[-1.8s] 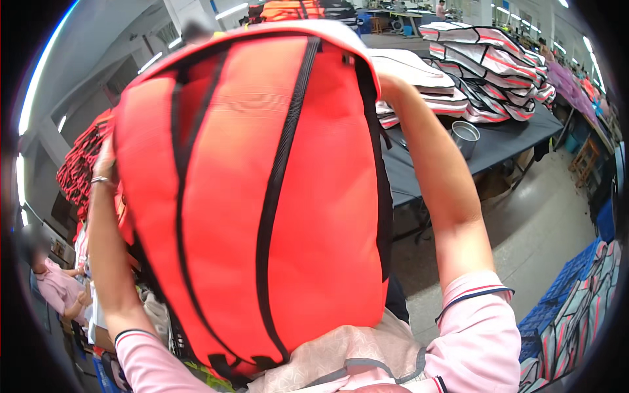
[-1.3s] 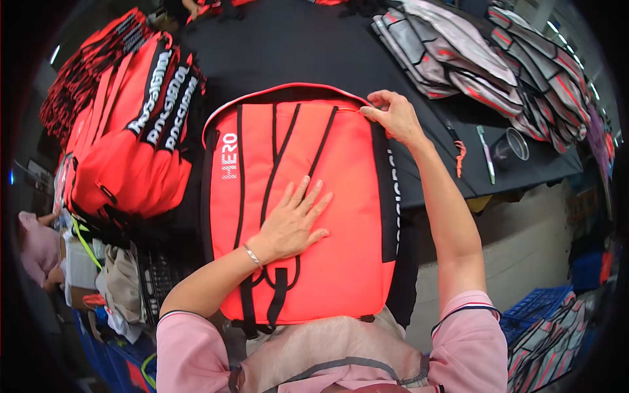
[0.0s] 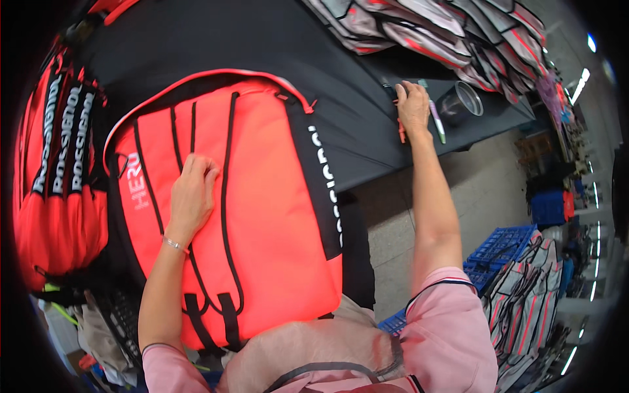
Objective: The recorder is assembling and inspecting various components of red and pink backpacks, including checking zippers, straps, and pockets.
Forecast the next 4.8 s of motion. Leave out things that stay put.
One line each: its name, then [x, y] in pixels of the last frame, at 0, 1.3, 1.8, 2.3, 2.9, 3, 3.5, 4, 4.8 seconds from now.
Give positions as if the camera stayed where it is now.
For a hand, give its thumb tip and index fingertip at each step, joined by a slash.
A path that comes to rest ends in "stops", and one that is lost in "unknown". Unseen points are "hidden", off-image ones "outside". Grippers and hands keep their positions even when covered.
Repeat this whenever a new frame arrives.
neon red HERO backpack: [236, 211] [223, 222] [223, 220] [221, 215] [227, 203] [229, 200] [220, 219] [213, 254] [230, 272]
thread snips with orange cord: [395, 97] [238, 155] [248, 149] [271, 123] [384, 99] stops
left hand: [214, 170]/[210, 169] [225, 164]/[217, 161] [221, 162]/[215, 162] [219, 163]/[213, 163] [249, 77]/[249, 56] [251, 82]/[247, 72] [190, 99]/[206, 63] [276, 367]/[237, 357] [271, 279]/[273, 229]
right hand: [399, 85]/[404, 83] [248, 155]/[250, 144] [256, 152]/[259, 139] [275, 126]/[277, 117] [302, 83]/[307, 65] [276, 88]/[280, 75] [290, 91]/[276, 55] [309, 362]/[309, 352] [234, 163]/[262, 160]

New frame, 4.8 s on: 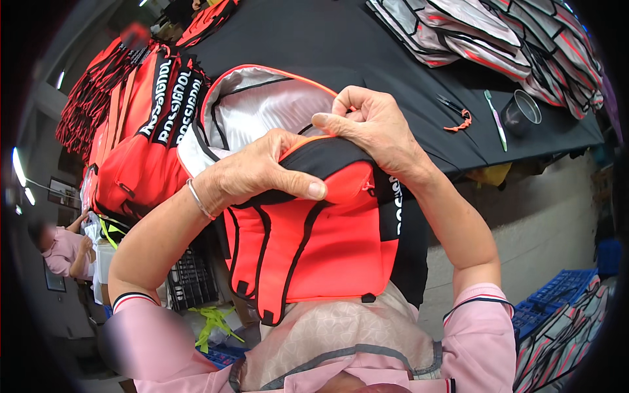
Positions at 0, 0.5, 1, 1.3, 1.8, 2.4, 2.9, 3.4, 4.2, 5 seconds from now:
neon red HERO backpack: [300, 201] [327, 207] [306, 172] [305, 179] [283, 192] [228, 223] [240, 231] [246, 214] [249, 217] [254, 227]
left hand: [327, 194]/[340, 172] [309, 202]/[324, 156] [192, 97]/[196, 91] [198, 80]/[186, 81] [177, 127]/[180, 133] [188, 127]/[214, 156] [188, 144]/[202, 197] [212, 154]/[203, 122] [215, 161]/[212, 148] [244, 177]/[218, 159]
right hand: [319, 121]/[339, 124] [310, 117]/[316, 114] [389, 58]/[386, 66] [230, 89]/[230, 61] [221, 113]/[207, 94] [188, 122]/[223, 159] [213, 124]/[233, 120] [214, 82]/[235, 87] [225, 136]/[223, 119] [201, 159]/[217, 155]

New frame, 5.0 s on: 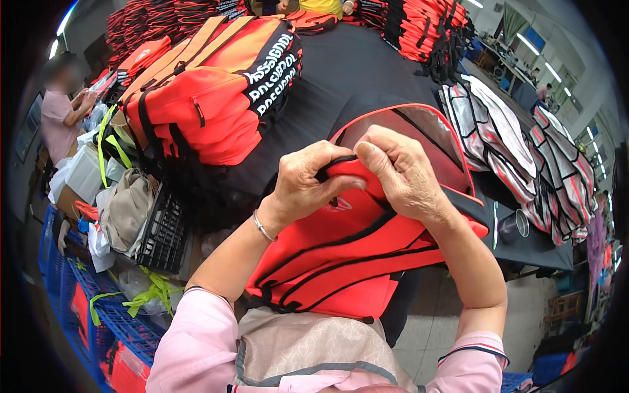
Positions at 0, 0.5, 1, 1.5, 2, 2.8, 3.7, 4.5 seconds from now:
neon red HERO backpack: [354, 226] [352, 216] [376, 210] [382, 179] [363, 202] [360, 216] [359, 224] [353, 235]
thread snips with orange cord: [471, 207] [471, 207] [471, 207] [471, 207] [471, 207] [471, 207] [464, 203] [428, 163]
left hand: [362, 184]/[353, 158] [340, 149]/[334, 145] [373, 139]/[372, 122] [328, 32]/[314, 34] [322, 169]/[330, 152] [361, 88]/[351, 82] [407, 172]/[402, 154] [394, 176]/[395, 168]
right hand: [360, 152]/[364, 156] [425, 173]/[428, 139] [431, 170]/[435, 167] [498, 152]/[495, 157] [405, 190]/[416, 174] [405, 112]/[417, 110] [463, 210]/[469, 205] [410, 167]/[426, 161]

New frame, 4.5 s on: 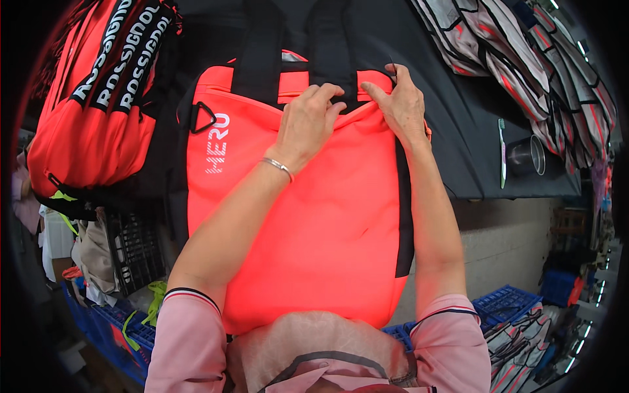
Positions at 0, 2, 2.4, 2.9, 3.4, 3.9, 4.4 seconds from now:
neon red HERO backpack: [300, 201] [301, 192] [296, 195] [292, 191] [293, 190] stops
thread snips with orange cord: [392, 76] [360, 89] [357, 73] [359, 75] [360, 74] [358, 74] [337, 88]
left hand: [341, 105]/[339, 91] [342, 109]/[337, 102] [367, 179]/[359, 167] [299, 109]/[295, 106] [312, 93]/[310, 92] [318, 100]/[314, 93] [307, 97]/[303, 96]
right hand: [366, 84]/[391, 69] [368, 92]/[372, 83] [342, 68]/[352, 63] [344, 71]/[353, 70] [346, 70]/[354, 69] [341, 72]/[352, 67] [342, 93]/[353, 84]

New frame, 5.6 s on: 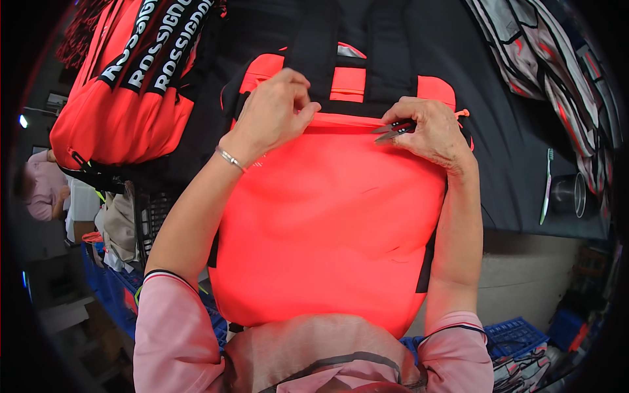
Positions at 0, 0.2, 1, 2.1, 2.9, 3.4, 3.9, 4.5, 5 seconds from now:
neon red HERO backpack: [329, 196] [328, 198] [331, 195] [330, 194] [318, 197] [314, 203] [320, 200] [316, 194] [326, 187]
thread snips with orange cord: [396, 129] [390, 130] [390, 97] [355, 76] [322, 170] [296, 198] [335, 136] [413, 75] [411, 29]
left hand: [312, 104]/[304, 108] [323, 96]/[318, 93] [309, 97]/[306, 96] [317, 109]/[312, 108] [258, 113]/[239, 73] [237, 126]/[248, 90] [243, 105]/[249, 79] [226, 75]/[239, 64] [241, 100]/[231, 78]
right hand: [390, 140]/[391, 124] [387, 142]/[391, 126] [368, 109]/[376, 94] [346, 83]/[362, 74] [336, 166]/[313, 150] [308, 186]/[289, 165] [346, 131]/[329, 116] [395, 69]/[398, 78] [399, 31]/[407, 43]

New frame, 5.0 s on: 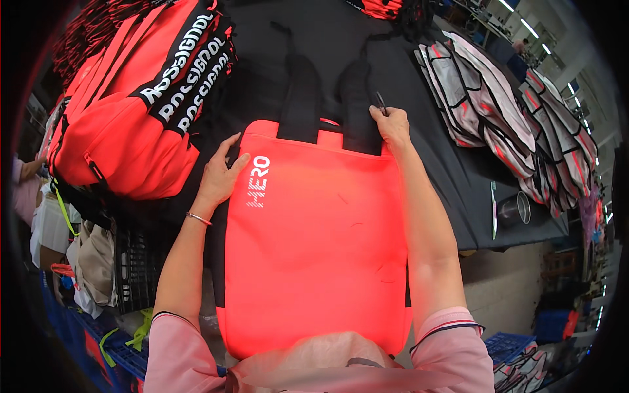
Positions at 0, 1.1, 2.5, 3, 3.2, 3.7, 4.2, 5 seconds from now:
neon red HERO backpack: [314, 236] [344, 260] [323, 261] [324, 262] [322, 268] [319, 280] [325, 283] [326, 279]
thread snips with orange cord: [382, 105] [447, 233] [372, 283] [386, 278] [422, 271] [365, 329] [403, 303] [369, 276]
left hand: [249, 156]/[238, 135] [387, 262]/[390, 241] [346, 283]/[352, 270] [342, 289]/[353, 277] [315, 310]/[347, 310] [328, 302]/[321, 299] [332, 301]/[330, 291] [319, 311]/[320, 309]
right hand: [374, 107]/[378, 117] [424, 225]/[422, 230] [372, 285]/[379, 280] [384, 281]/[387, 276] [414, 270]/[425, 254] [374, 325]/[372, 312] [383, 316]/[385, 302] [353, 280]/[359, 282]

